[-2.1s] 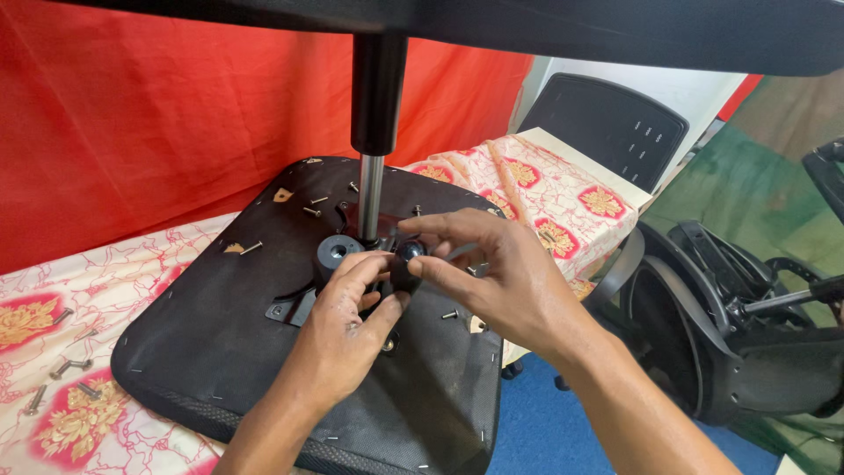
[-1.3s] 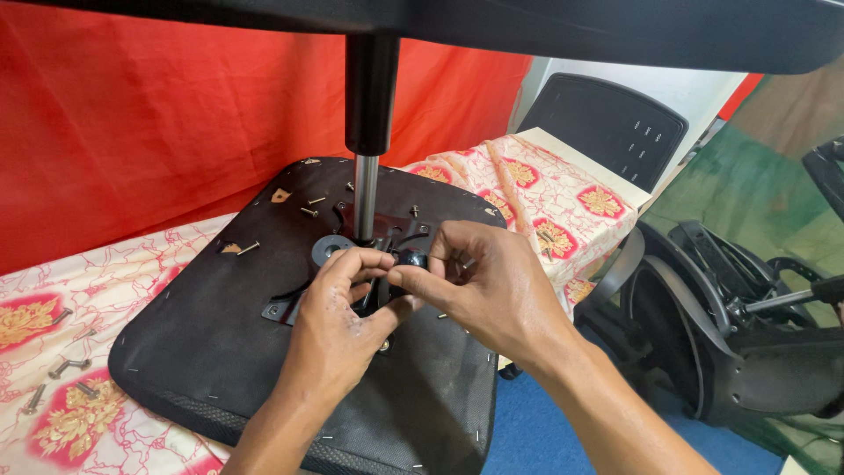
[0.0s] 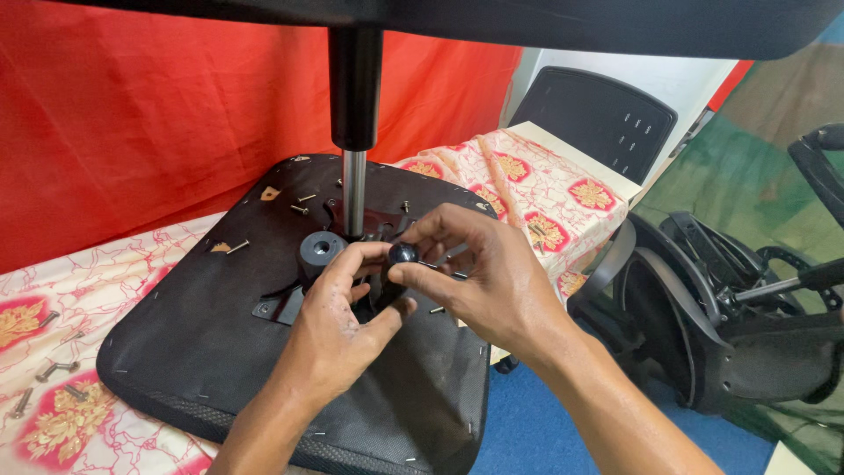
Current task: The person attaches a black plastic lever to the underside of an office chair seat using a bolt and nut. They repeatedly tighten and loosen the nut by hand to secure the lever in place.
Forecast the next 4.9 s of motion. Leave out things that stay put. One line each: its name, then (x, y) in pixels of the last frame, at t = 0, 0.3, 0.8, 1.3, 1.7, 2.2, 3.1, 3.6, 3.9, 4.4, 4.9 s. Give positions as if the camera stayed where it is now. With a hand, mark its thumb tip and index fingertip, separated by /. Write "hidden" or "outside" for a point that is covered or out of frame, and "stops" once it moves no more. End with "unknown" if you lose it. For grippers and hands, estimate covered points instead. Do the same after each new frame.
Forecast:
left hand: (413, 303)/(398, 255) (417, 302)/(390, 264) (419, 311)/(394, 251) (400, 286)/(381, 246) (422, 307)/(383, 253) (405, 293)/(394, 256) (407, 295)/(402, 261) (409, 306)/(381, 250) (388, 294)/(378, 260) (395, 297)/(378, 270) (419, 311)/(392, 253)
right hand: (402, 280)/(413, 251) (392, 282)/(431, 261) (396, 278)/(410, 255) (415, 270)/(398, 228) (388, 271)/(418, 255) (402, 270)/(391, 238) (394, 271)/(392, 244) (376, 272)/(430, 262) (394, 262)/(389, 229) (379, 271)/(387, 221) (383, 275)/(416, 255)

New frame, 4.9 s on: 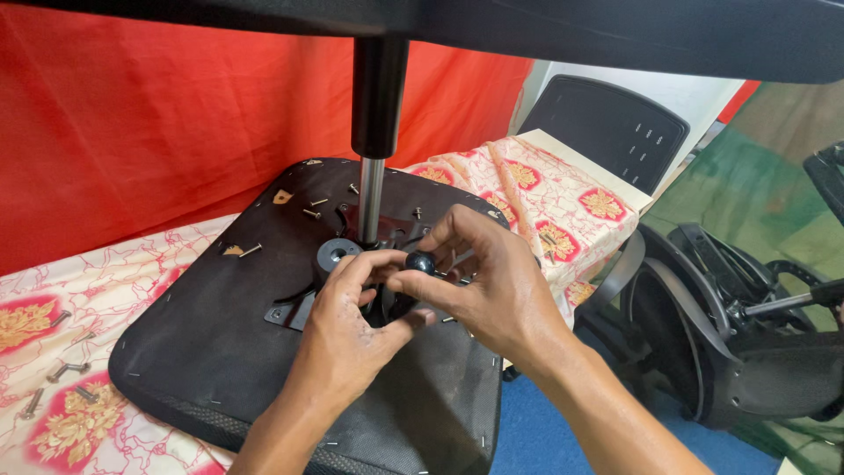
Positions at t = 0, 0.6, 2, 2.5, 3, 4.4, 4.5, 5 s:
black-handled screwdriver: (409, 293) (406, 276) (403, 284) (393, 276) (407, 276) (407, 280) (409, 282) (413, 275)
left hand: (429, 317)/(403, 258) (398, 304)/(396, 250) (413, 309)/(394, 254) (408, 300)/(401, 276) (411, 308)/(385, 242) (408, 304)/(403, 250) (418, 309)/(405, 257) (408, 300)/(406, 264)
right hand: (395, 280)/(428, 261) (413, 275)/(402, 237) (404, 271)/(401, 242) (405, 275)/(379, 233) (399, 275)/(416, 246) (407, 269)/(429, 254) (398, 261)/(433, 248) (416, 263)/(408, 243)

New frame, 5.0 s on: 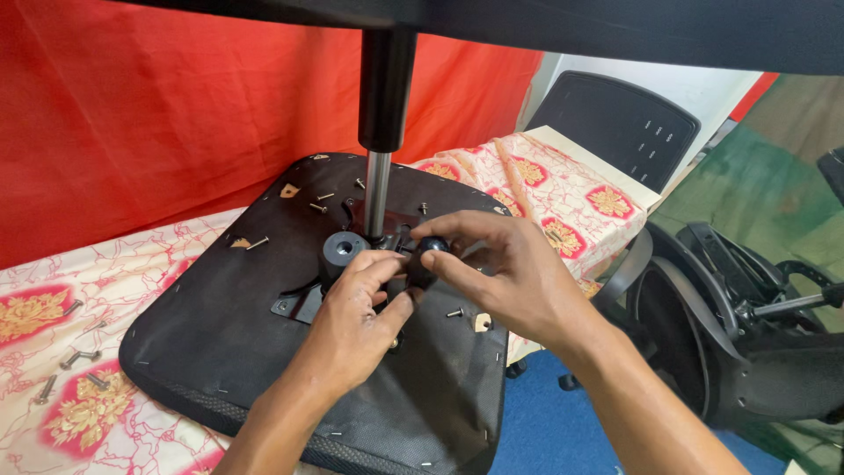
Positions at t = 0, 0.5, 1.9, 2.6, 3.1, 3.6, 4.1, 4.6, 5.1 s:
black-handled screwdriver: (422, 270) (426, 276) (486, 252) (483, 293) (438, 320) (457, 326) (447, 331) (409, 348) (357, 346)
silver bolt with washer: hidden hidden (332, 338) (304, 329) (274, 335) (254, 325) (287, 327) (283, 319) (279, 317)
left hand: (417, 295)/(415, 259) (425, 298)/(422, 270) (331, 327)/(316, 307) (299, 320)/(303, 319) (269, 335)/(267, 331) (250, 326)/(252, 322) (284, 328)/(284, 322) (277, 317)/(282, 316) (283, 310)/(275, 313)
right hand: (426, 258)/(417, 239) (415, 256)/(435, 234) (502, 232)/(518, 211) (501, 275)/(510, 250) (450, 310)/(451, 280) (463, 318)/(465, 287) (450, 318)/(454, 286) (419, 333)/(426, 301) (363, 328)/(376, 294)

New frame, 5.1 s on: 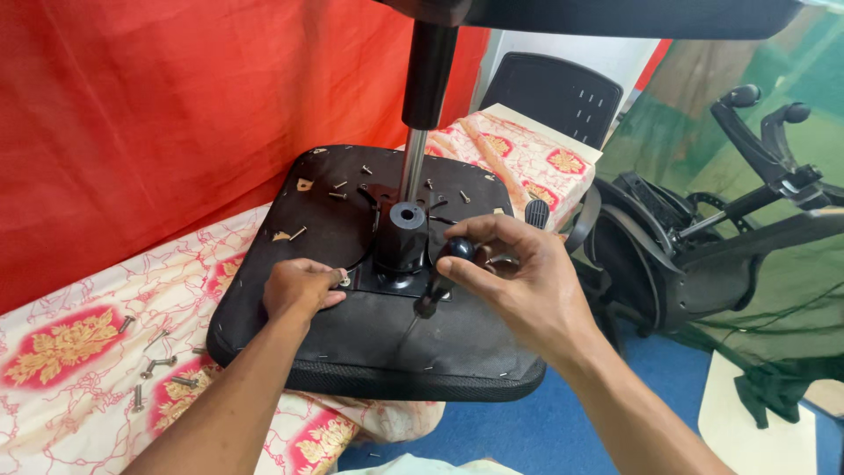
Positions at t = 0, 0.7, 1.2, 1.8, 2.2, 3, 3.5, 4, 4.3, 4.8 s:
black-handled screwdriver: (439, 284) (348, 226) (346, 220) (367, 221) (365, 221) (360, 206) (365, 216) (363, 226) (360, 214) (363, 223)
left hand: (344, 272)/(336, 275) (347, 282)/(345, 269) (342, 273)/(352, 264) (346, 279)/(357, 267) (353, 279)/(355, 266) (355, 224)/(357, 190) (365, 222)/(358, 188) (386, 236)/(361, 187) (368, 226)/(355, 180) (383, 232)/(362, 194)
right hand: (445, 267)/(450, 241) (346, 207)/(355, 179) (339, 199)/(353, 168) (340, 197)/(350, 170) (334, 197)/(355, 177) (356, 180)/(359, 170) (350, 187)/(365, 171) (334, 197)/(388, 195) (353, 191)/(355, 178) (351, 197)/(390, 184)

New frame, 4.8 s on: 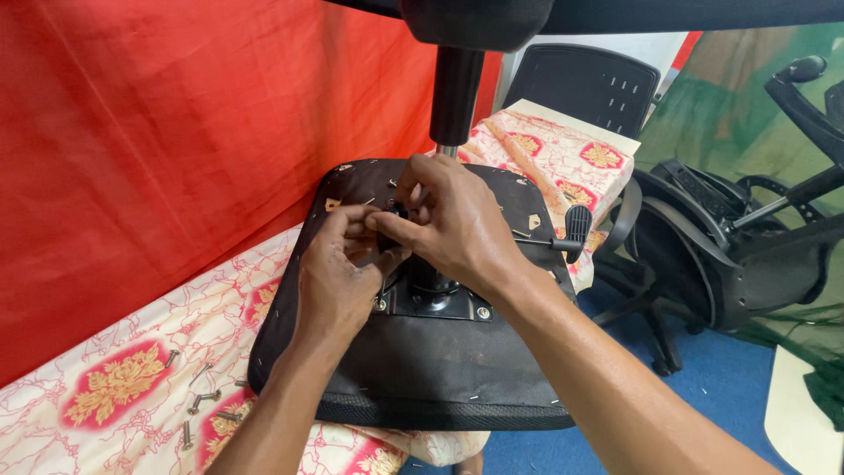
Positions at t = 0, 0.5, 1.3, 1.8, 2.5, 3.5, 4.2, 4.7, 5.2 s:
black-handled screwdriver: (388, 243) (392, 246) (366, 231) (364, 235) (359, 254) (287, 276) (317, 243) stops
black office chair seat with base: (434, 277) (434, 277) (434, 277) (421, 264) (418, 271) (421, 262) stops
left hand: (407, 248)/(378, 212) (366, 260)/(358, 209) (387, 234)/(379, 224) (388, 238)/(387, 230) (381, 254)/(385, 245) (357, 281)/(319, 230) (359, 274)/(356, 297) (352, 274)/(349, 291) (362, 277)/(360, 295)
right hand: (376, 218)/(412, 199) (395, 227)/(389, 204) (420, 166)/(470, 130) (389, 251)/(436, 194) (440, 218)/(448, 184) (536, 279)/(552, 290) (529, 288)/(524, 310) (527, 288)/(519, 307) (529, 275)/(521, 297)

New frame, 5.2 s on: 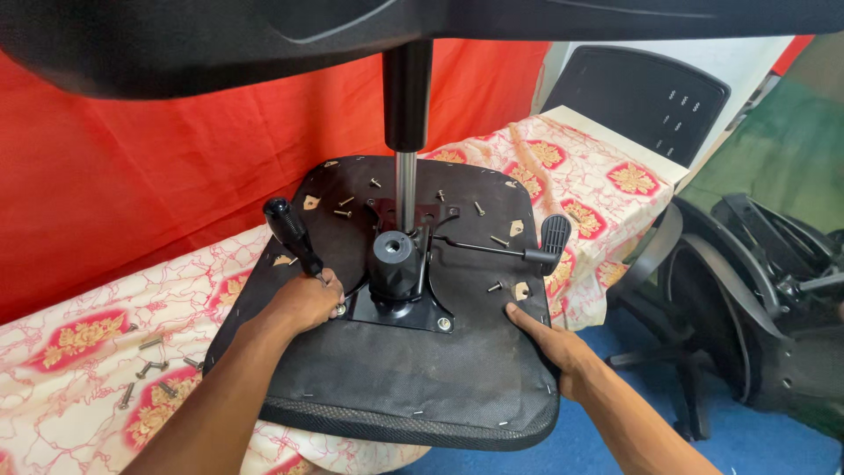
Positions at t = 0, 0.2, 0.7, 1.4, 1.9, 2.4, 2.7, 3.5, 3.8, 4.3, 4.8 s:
black-handled screwdriver: (298, 243) (297, 249) (293, 259) (303, 263) (339, 264) (347, 263) (377, 266) (349, 264) (333, 273) (335, 272) (343, 272)
left hand: (338, 285)/(335, 302) (339, 287)/(336, 302) (346, 296)/(345, 309) (351, 298)/(352, 315) (361, 297)/(360, 308) (362, 305)/(350, 334) (373, 304)/(374, 315) (375, 311)/(358, 301) (353, 284)/(348, 262) (357, 281)/(345, 249) (358, 283)/(346, 236)
right hand: (508, 309)/(503, 330) (509, 305)/(504, 326) (511, 294)/(520, 313) (495, 238)/(520, 224) (370, 143)/(406, 124) (375, 153)/(389, 136) (379, 157)/(406, 136) (303, 245)/(321, 220) (287, 242)/(328, 225) (297, 275)/(341, 248) (303, 267)/(349, 238)

